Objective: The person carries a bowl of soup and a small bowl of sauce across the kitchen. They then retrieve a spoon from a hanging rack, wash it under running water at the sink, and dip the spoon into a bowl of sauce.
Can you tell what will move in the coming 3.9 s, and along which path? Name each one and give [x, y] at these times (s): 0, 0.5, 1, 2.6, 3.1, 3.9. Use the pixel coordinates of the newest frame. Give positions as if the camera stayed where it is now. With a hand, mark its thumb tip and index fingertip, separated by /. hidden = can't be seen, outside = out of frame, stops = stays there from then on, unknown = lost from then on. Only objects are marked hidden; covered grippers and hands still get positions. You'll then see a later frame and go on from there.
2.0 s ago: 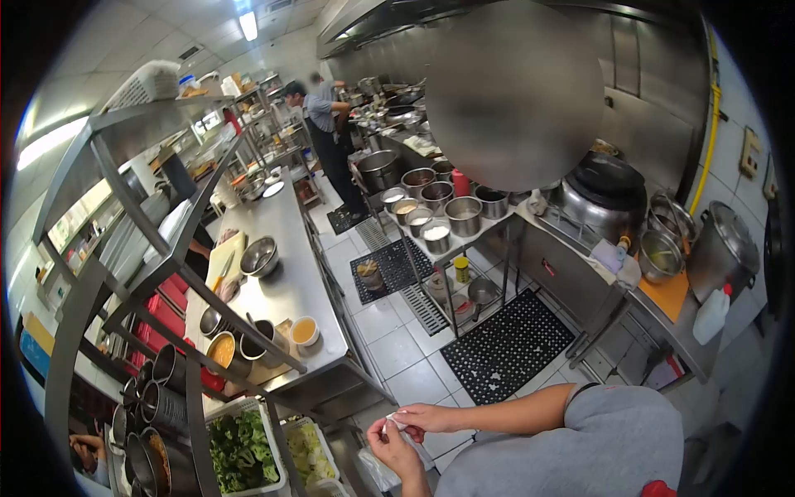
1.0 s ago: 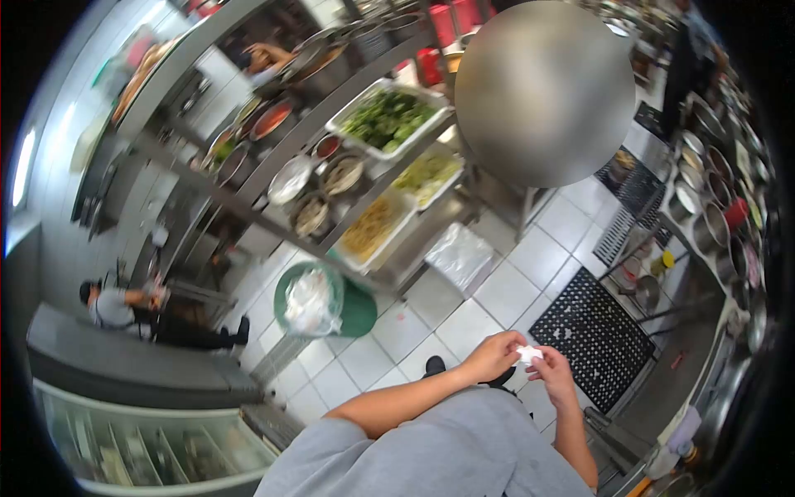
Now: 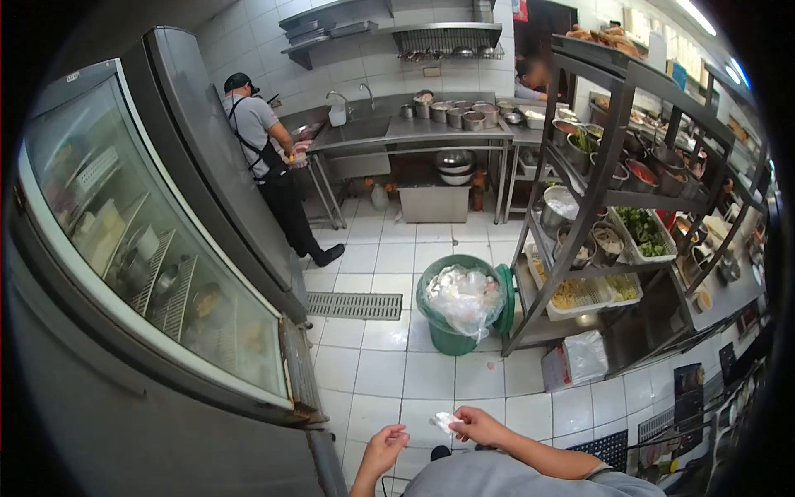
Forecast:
crumpled white paper tissue: [445, 422] [449, 363] [453, 287] hidden hidden hidden
left hand: [407, 437]/[405, 427] [442, 374]/[443, 366] [378, 327]/[375, 325] [347, 182]/[345, 183] [389, 66]/[388, 62] [398, 46]/[398, 47]
right hand: [452, 425]/[454, 425] [448, 365]/[452, 370] [453, 286]/[456, 290] [401, 150]/[401, 152] [416, 93]/[417, 94] [413, 53]/[413, 52]

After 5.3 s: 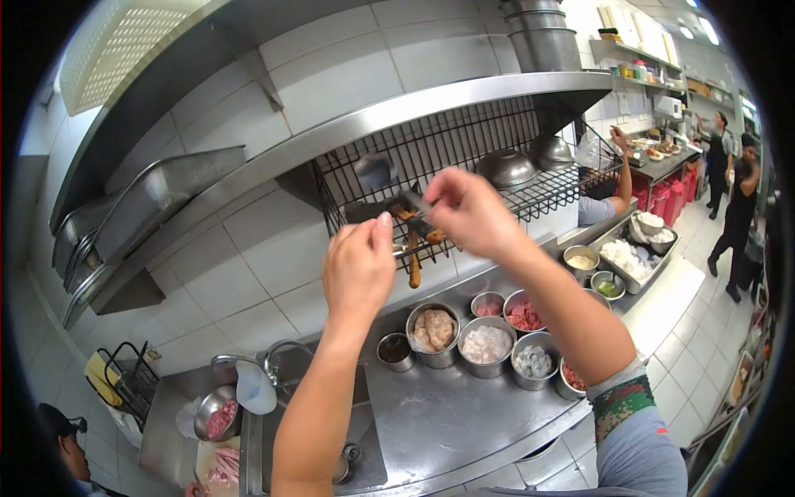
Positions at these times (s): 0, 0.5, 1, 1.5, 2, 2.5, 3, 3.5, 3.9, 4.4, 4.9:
metal spoon: [379, 199] [296, 272] [252, 318] [288, 301] [273, 317] [279, 311] [400, 227] [394, 233] [298, 282] [292, 415] [290, 405]
black-handled kitchen knife: [462, 213] [462, 213] [462, 213] [400, 233] [409, 235] [409, 235] [409, 235] [409, 235] [409, 235] [409, 235] hidden
wooden-handled utensil: [414, 258] [407, 254] [381, 251] [381, 251] [391, 220] [392, 223] [392, 223] [392, 223] [392, 223] [392, 223] hidden
black utensil with toothed head: hidden hidden hidden hidden hidden hidden hidden [432, 227] [429, 220] [381, 198] hidden
left hand: [392, 224]/[377, 232] [311, 271]/[327, 277] [266, 324]/[285, 332] [303, 309]/[320, 317] [288, 323]/[304, 331] [295, 318]/[311, 325] [434, 268]/[412, 239] [423, 268]/[402, 242] [341, 310]/[326, 291] [296, 418]/[312, 416] [287, 401]/[304, 396]
right hand: [434, 215]/[432, 205] [395, 232]/[411, 231] [497, 200]/[494, 198] [403, 237]/[403, 231] [403, 219]/[411, 222] [402, 210]/[409, 214] [428, 211]/[434, 199] [420, 208]/[419, 214] [418, 211]/[432, 215] [396, 203]/[404, 197] [313, 376]/[318, 366]

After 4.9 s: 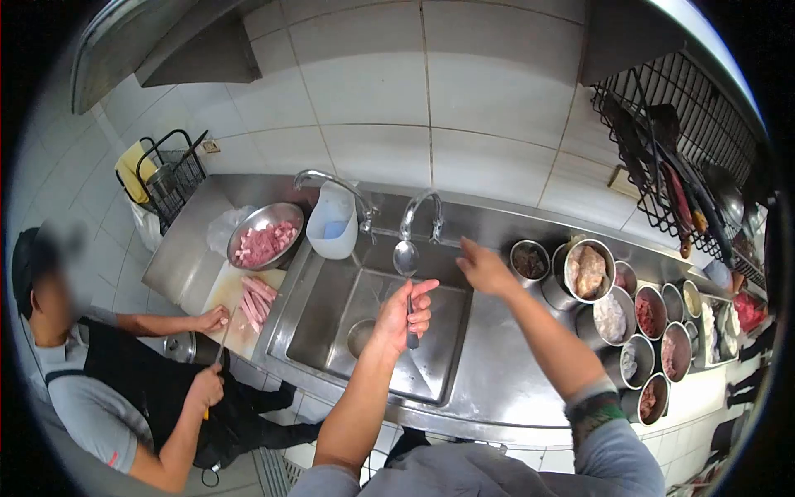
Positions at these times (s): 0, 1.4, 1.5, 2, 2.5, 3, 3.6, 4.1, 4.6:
metal spoon: [409, 287] hidden hidden hidden hidden hidden [408, 265] [414, 273] [407, 289]
left hand: [408, 279]/[435, 283] [401, 251]/[401, 258] [406, 249]/[408, 254] [416, 260]/[416, 264] [415, 254]/[414, 259] [419, 256]/[418, 259] [407, 274]/[402, 274] [409, 283]/[409, 280] [410, 318]/[413, 314]
right hand: [459, 260]/[464, 247] [399, 260]/[394, 272] [401, 267]/[398, 281] [413, 269]/[396, 273] [411, 268]/[401, 271] [419, 270]/[406, 267] [400, 250]/[412, 256] [419, 243]/[414, 238] [421, 243]/[418, 236]

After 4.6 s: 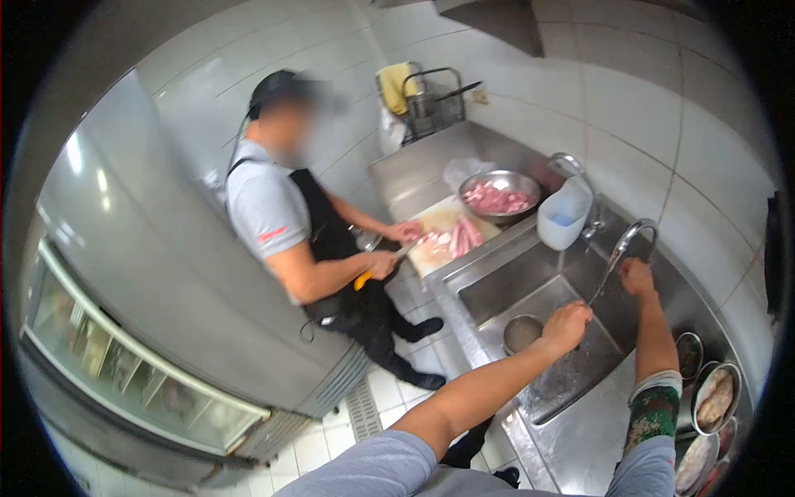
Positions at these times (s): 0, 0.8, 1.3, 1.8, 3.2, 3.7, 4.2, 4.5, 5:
metal spoon: [595, 297] [311, 458] outside hidden hidden outside outside outside hidden
left hand: [580, 324]/[585, 322] [293, 458]/[294, 455] outside outside outside outside outside outside unknown
right hand: [623, 274]/[624, 268] [334, 466]/[332, 459] outside [275, 441]/[279, 440] [220, 483]/[222, 484] outside outside outside unknown

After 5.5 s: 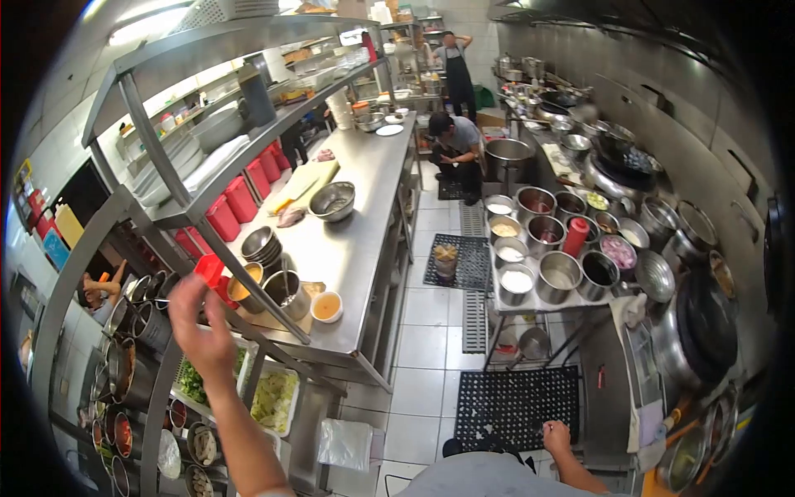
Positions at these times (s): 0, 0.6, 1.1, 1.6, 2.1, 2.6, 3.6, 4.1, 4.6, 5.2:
metal spoon: [531, 421] [451, 304] [346, 286] [356, 264] [368, 237] [428, 198] [379, 231] [339, 289] [338, 283] [392, 200]
left hand: [214, 298]/[207, 284] [218, 144]/[213, 137] [224, 158]/[218, 161] unknown
right hand: [547, 426]/[547, 427] [476, 291]/[470, 299] [359, 273]/[358, 279] unknown

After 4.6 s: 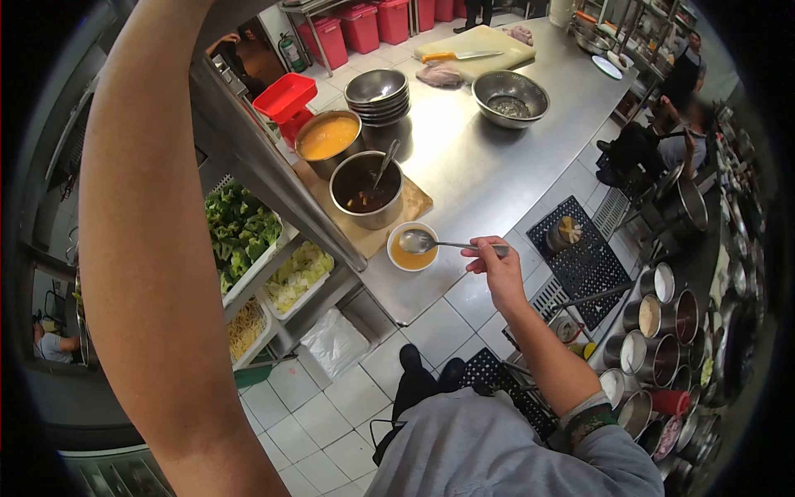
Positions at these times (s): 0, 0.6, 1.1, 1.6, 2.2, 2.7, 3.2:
metal spoon: [451, 245] [648, 309] [700, 447] [678, 496] [601, 335] [488, 466] outside
left hand: outside outside outside outside outside outside [441, 235]/[455, 189]
right hand: [481, 240]/[473, 244] [706, 305]/[690, 308] unknown

